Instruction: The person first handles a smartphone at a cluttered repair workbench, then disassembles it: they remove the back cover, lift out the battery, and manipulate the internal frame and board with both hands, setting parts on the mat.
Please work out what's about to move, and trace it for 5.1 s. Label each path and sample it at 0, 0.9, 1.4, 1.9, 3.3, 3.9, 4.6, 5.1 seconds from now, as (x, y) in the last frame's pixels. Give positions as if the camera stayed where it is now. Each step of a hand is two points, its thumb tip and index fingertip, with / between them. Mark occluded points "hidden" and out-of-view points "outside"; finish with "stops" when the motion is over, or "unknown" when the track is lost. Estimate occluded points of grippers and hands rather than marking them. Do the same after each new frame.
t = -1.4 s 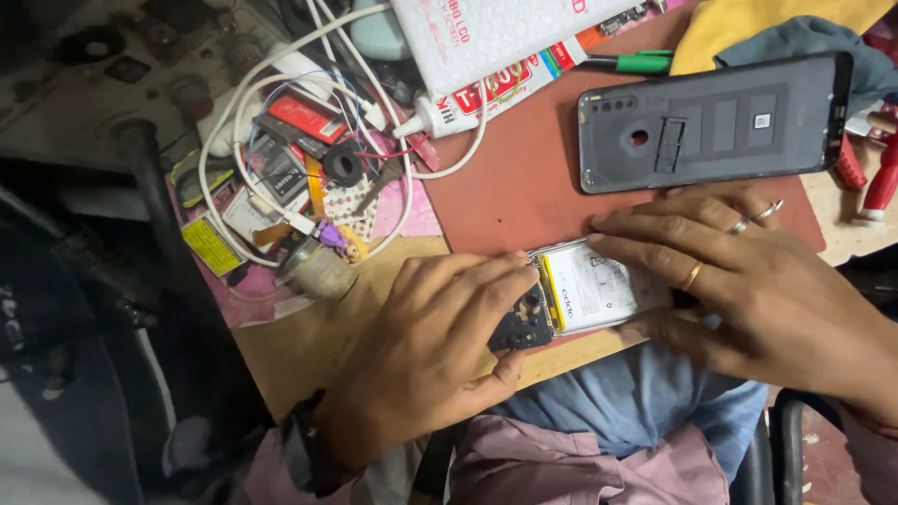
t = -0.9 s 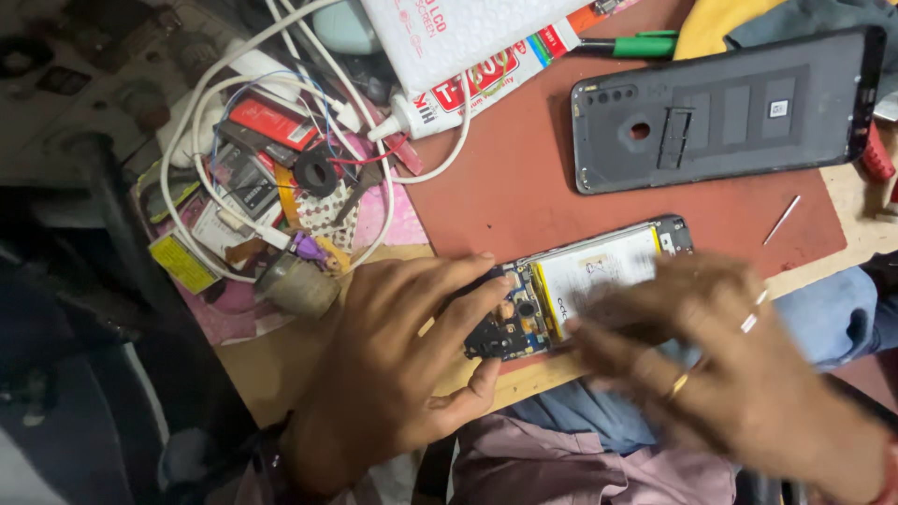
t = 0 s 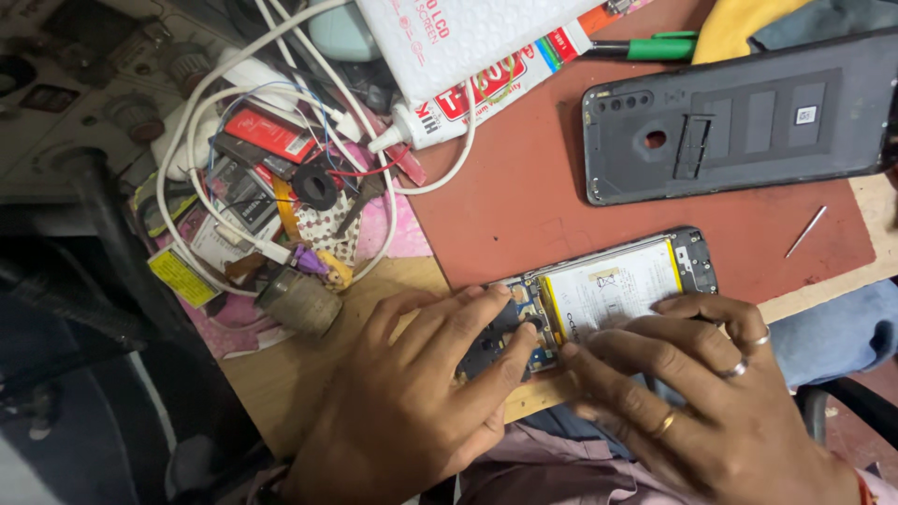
left hand: (505, 395)/(523, 327) (492, 388)/(515, 313) (490, 397)/(514, 312) (493, 392)/(514, 311) (486, 385)/(515, 313) (482, 388)/(513, 316) stops
right hand: (585, 403)/(575, 348) (634, 342)/(570, 275) (635, 387)/(562, 342) (609, 386)/(558, 335) (603, 414)/(552, 354) (608, 413)/(559, 348) (573, 394)/(546, 332) (628, 374)/(614, 340)

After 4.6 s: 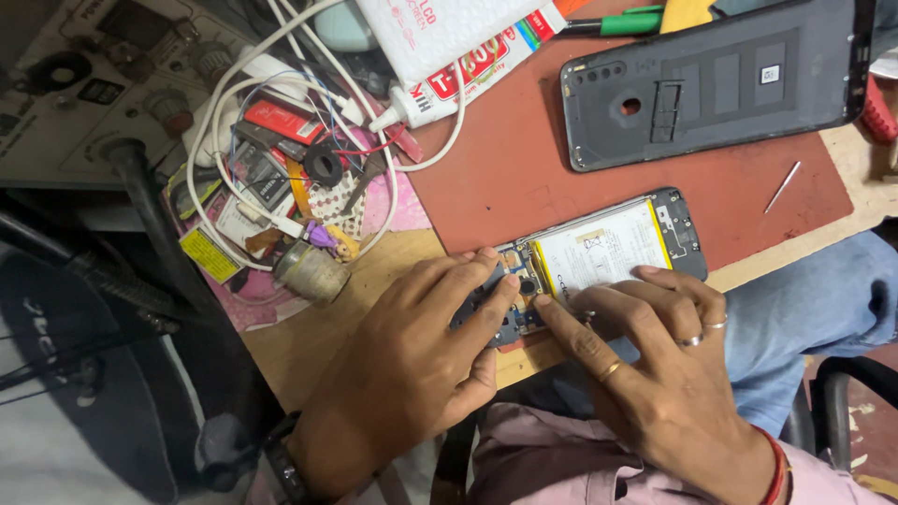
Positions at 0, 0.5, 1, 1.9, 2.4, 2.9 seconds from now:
small black motherboard cover plate: (484, 303) (484, 308) (522, 306) (506, 293) (501, 293) (495, 295)
left hand: (484, 352)/(509, 281) (487, 353)/(502, 279) (521, 338)/(530, 245) (517, 343)/(525, 280) (499, 349)/(520, 283) (496, 352)/(512, 288)
right hand: (574, 365)/(542, 300) (625, 341)/(606, 303) (660, 348)/(646, 306) (572, 364)/(544, 322) stops

